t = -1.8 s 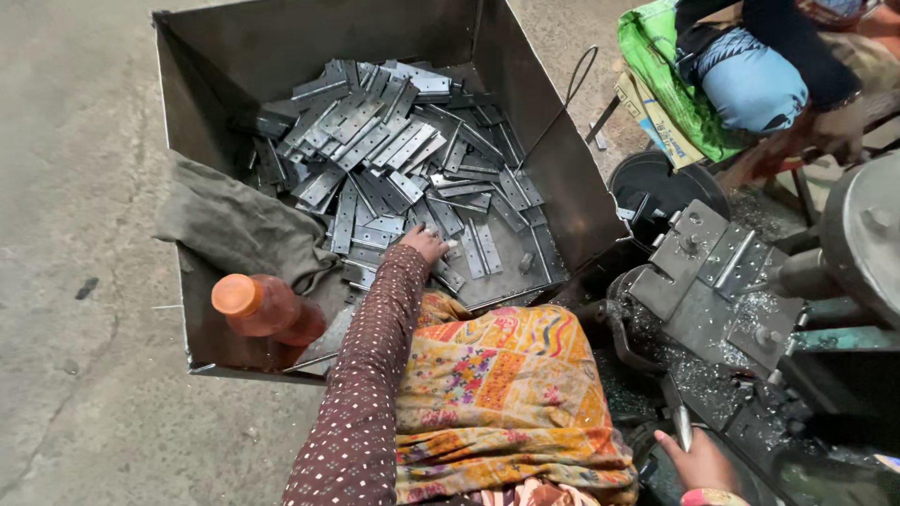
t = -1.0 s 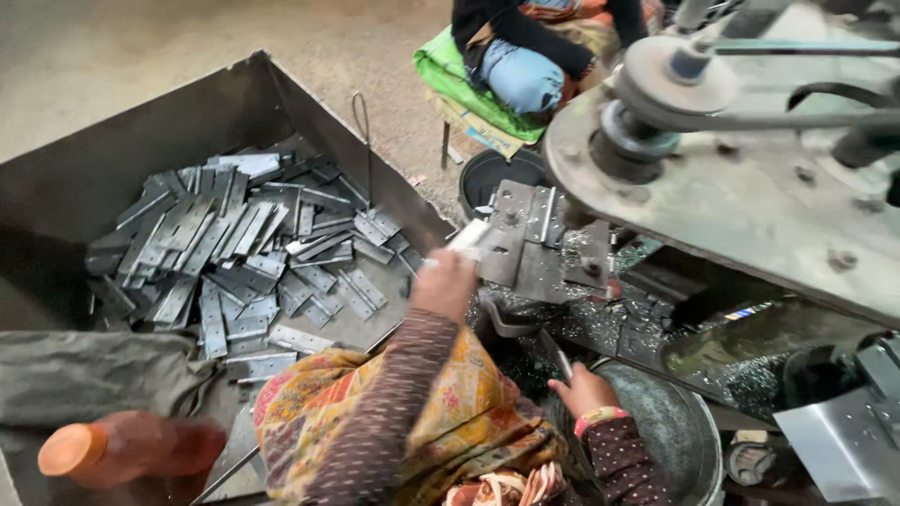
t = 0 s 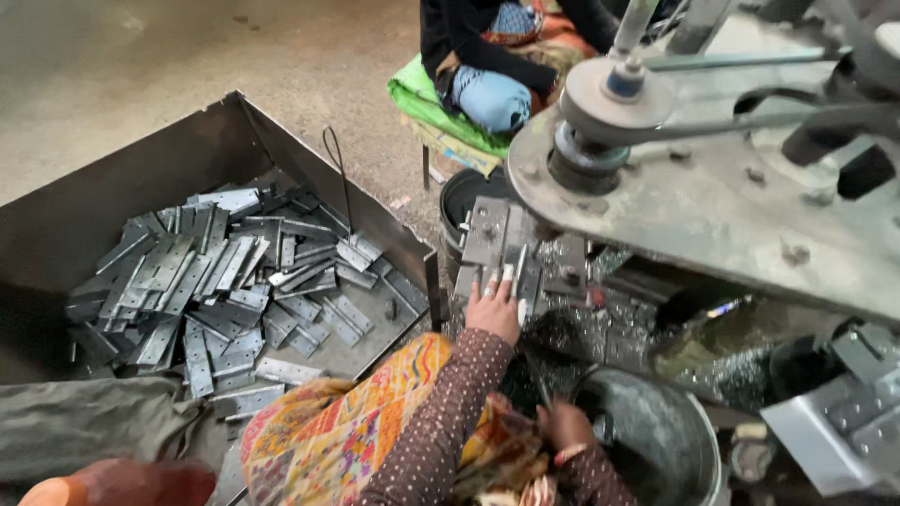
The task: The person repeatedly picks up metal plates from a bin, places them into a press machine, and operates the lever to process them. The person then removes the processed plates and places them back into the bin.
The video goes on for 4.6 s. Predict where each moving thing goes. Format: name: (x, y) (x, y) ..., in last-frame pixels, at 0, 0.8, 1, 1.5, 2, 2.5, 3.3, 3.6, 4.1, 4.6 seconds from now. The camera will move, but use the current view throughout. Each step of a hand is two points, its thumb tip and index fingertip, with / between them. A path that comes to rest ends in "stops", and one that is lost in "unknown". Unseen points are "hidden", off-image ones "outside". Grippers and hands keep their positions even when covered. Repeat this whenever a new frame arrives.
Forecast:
metal press lever handle: (544, 396) (548, 371) (548, 397) (542, 402) (545, 384) (542, 400) (544, 367) (546, 371) (539, 394) (539, 393)
steel hinge plate: (517, 277) (513, 261) (516, 258) (518, 248) (515, 236) (517, 241) (510, 284) (506, 268) (514, 273) (510, 259)
left hand: (511, 305)/(509, 297) (513, 299)/(509, 292) (513, 298)/(509, 291) (517, 293)/(513, 287) (513, 275)/(511, 270) (511, 271)/(509, 265) (517, 302)/(518, 286) (520, 292)/(503, 270) (505, 307)/(502, 297) (511, 286)/(505, 275)
right hand: (535, 407)/(549, 409) (537, 395)/(559, 387) (535, 411)/(553, 416) (527, 422)/(549, 416) (535, 406)/(557, 403) (533, 415)/(549, 409) (533, 376)/(555, 371) (535, 381)/(560, 374) (533, 406)/(551, 393) (529, 404)/(548, 400)

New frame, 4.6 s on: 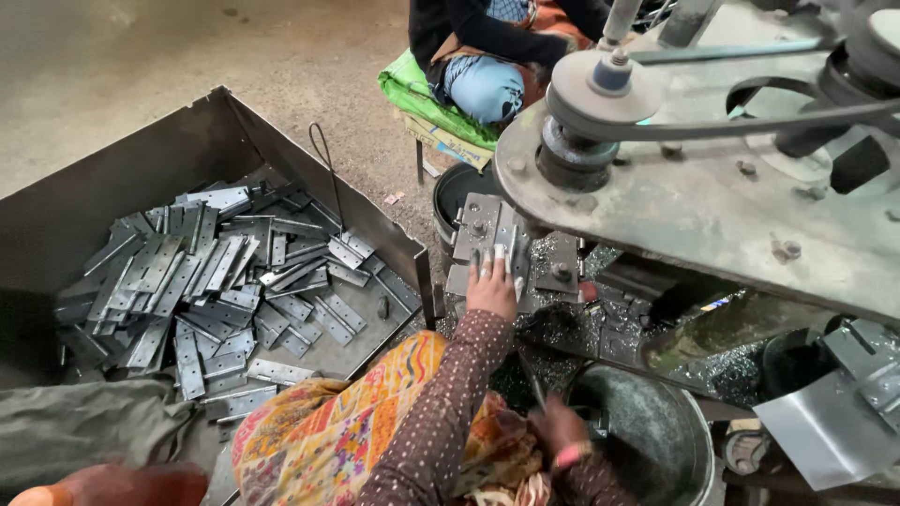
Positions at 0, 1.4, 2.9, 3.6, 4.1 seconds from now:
metal press lever handle: (539, 392) (565, 384) (548, 381) stops
steel hinge plate: (509, 259) (520, 236) stops
steel hinge plate: (280, 372) (280, 372) (487, 295) (487, 281) (517, 285)
left hand: (510, 285)/(504, 274) (442, 293)/(444, 274) (475, 293)/(478, 282) (477, 280)/(458, 247) (519, 317)/(511, 301)
right hand: (528, 404)/(548, 400) (545, 399)/(572, 398) (536, 398)/(561, 393) stops

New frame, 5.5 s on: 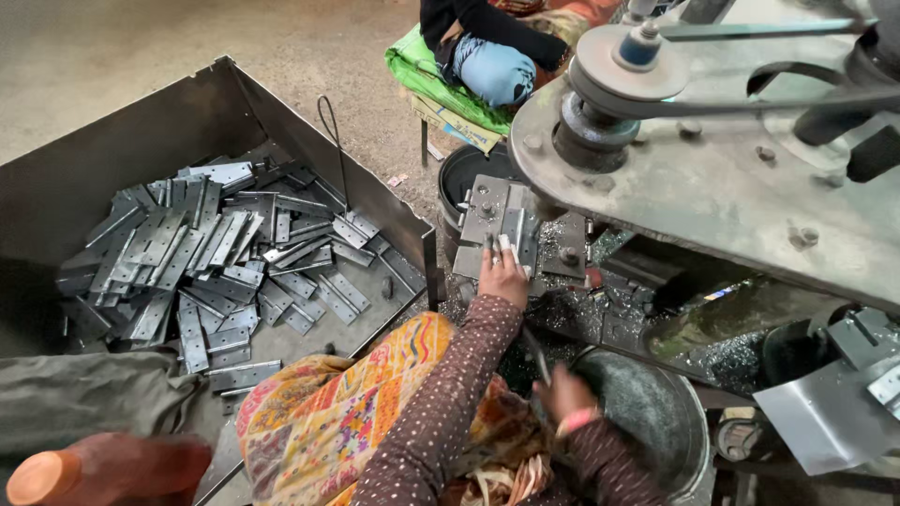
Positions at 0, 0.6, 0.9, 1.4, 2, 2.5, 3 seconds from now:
metal press lever handle: (541, 365) (537, 387) (545, 362) (547, 361) (553, 365) (551, 364) (540, 378)
steel hinge plate: (516, 236) (517, 231) (517, 225) (516, 249) (504, 266) (517, 271) (519, 262)
left hand: (515, 274)/(508, 273) (525, 277)/(518, 257) (517, 263)/(512, 253) (513, 298)/(513, 280) (535, 273)/(536, 259) (513, 300)/(509, 278) (515, 290)/(511, 278)
right hand: (535, 385)/(556, 380) (528, 397)/(548, 388) (532, 382)/(559, 379) (541, 366)/(560, 356) (562, 346)/(591, 333) (556, 352)/(575, 339) (531, 397)/(559, 366)

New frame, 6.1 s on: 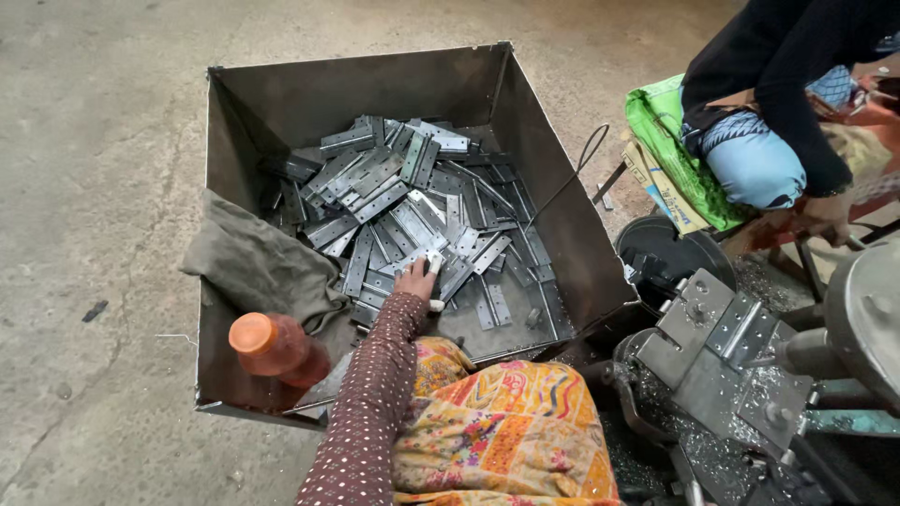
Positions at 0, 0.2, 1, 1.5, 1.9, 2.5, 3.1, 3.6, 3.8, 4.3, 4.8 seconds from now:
metal press lever handle: (693, 491) (700, 495) (675, 475) (677, 472) (675, 471) (644, 486) (652, 485) (654, 483) (651, 477) (688, 483) (689, 499)
steel hinge plate: (419, 263) (430, 262) (659, 306) (681, 365) (696, 386) (708, 359) (716, 341) (728, 331) (718, 320) (704, 356) (709, 377)
left hand: (435, 305)/(436, 263) (438, 299)/(437, 267) (644, 343)/(642, 318) (668, 409)/(675, 392) (686, 433)/(664, 390) (681, 396)/(675, 378) (686, 387)/(683, 372) (688, 382)/(690, 362) (685, 360)/(685, 347) (682, 407)/(682, 384) (725, 390)/(733, 378)
right hand: (655, 471)/(686, 483) (657, 458)/(688, 470) (651, 485)/(681, 496) (650, 481)/(684, 489) (652, 484)/(681, 488) (624, 492)/(646, 499) (633, 487)/(662, 498) (627, 491)/(656, 500) (627, 490)/(653, 498) (695, 475)/(726, 479) (719, 486)/(753, 491)

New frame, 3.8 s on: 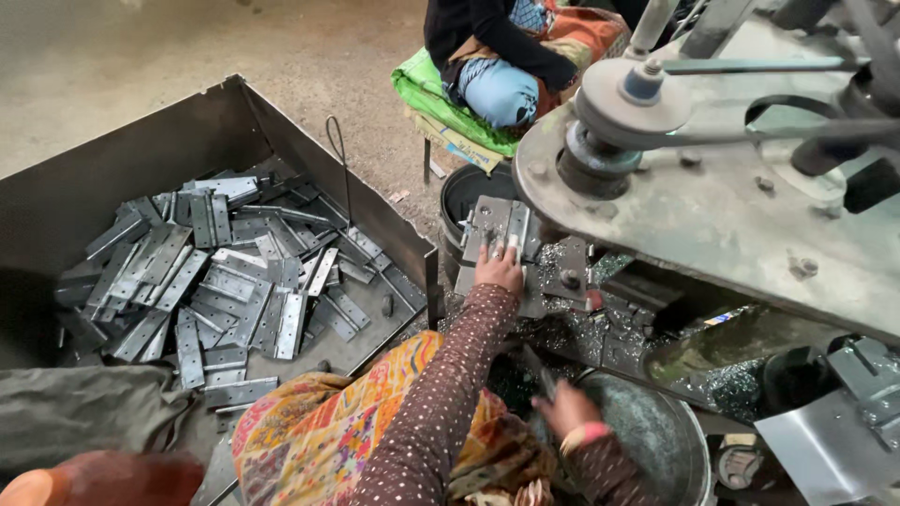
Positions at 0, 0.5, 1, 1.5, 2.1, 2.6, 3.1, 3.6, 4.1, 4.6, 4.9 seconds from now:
metal press lever handle: (546, 381) (551, 369) (557, 380) (559, 377) (549, 374) (549, 374) (548, 379) (558, 383) (572, 374) (575, 379) (567, 381)
steel hinge plate: (522, 232) (519, 265) (518, 279) (522, 284) (521, 264) (524, 247) (522, 239) (531, 226) stops
steel hinge plate: (290, 326) (290, 326) (290, 326) (290, 326) (290, 326) (290, 326) (290, 326) (290, 326) (270, 317) (276, 313) (292, 300)
left hand: (516, 275)/(515, 265) (525, 313)/(519, 295) (535, 283)/(536, 271) (516, 317)/(509, 299) (520, 298)/(518, 273) (526, 286)/(521, 278) (522, 294)/(526, 271) (481, 270)/(483, 257) (319, 320)/(292, 300) (311, 318)/(277, 315) (322, 315)/(314, 306)
right hand: (534, 402)/(557, 396) (555, 360)/(579, 349) (569, 357)/(595, 347) (566, 361)/(588, 351) (534, 395)/(559, 379) (534, 397)/(559, 388) (532, 398)/(557, 391) (547, 396)/(570, 395) (551, 390)/(578, 381) (551, 392)/(577, 382) (550, 395)/(574, 392)

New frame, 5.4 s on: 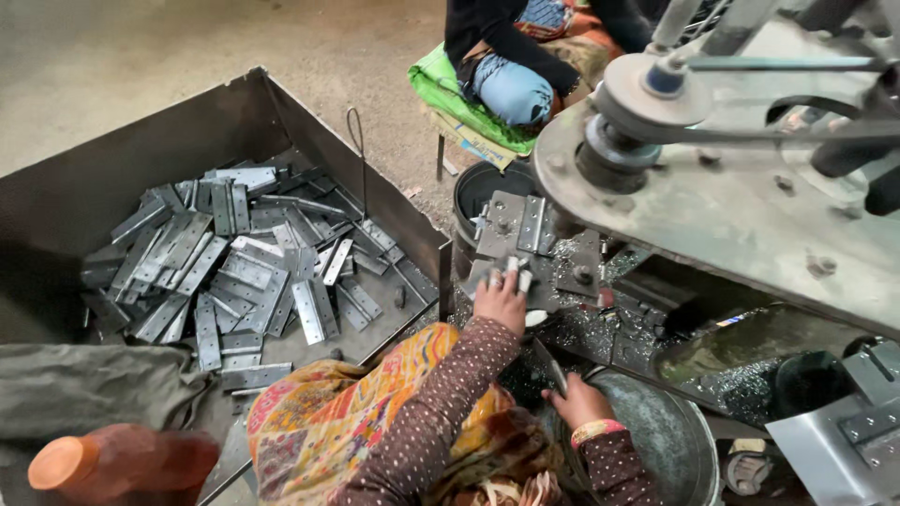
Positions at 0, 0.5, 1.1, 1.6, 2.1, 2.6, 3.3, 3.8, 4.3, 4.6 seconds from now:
metal press lever handle: (558, 378) (557, 378) (552, 396) (555, 389) (557, 386) (552, 396) (562, 373) (565, 373) (548, 398) (559, 369)
steel hinge plate: (517, 281) (533, 290) (541, 270) (539, 248) (544, 231) (539, 232) (551, 315) (524, 281) (538, 273) (539, 267)
left hand: (518, 300)/(515, 291) (537, 332)/(523, 319) (528, 303)/(526, 290) (537, 291)/(529, 278) (538, 285)/(536, 274) (531, 268)/(530, 260) (532, 323)/(533, 304) (517, 291)/(503, 267) (527, 302)/(525, 291) (529, 296)/(527, 279)
right hand: (544, 391)/(570, 389) (544, 395)/(568, 390) (542, 407)/(561, 406) (540, 405)/(562, 405) (546, 406)/(567, 402) (543, 401)/(559, 400) (574, 353)/(599, 341) (572, 356)/(596, 346) (539, 415)/(564, 395) (549, 398)/(571, 374)

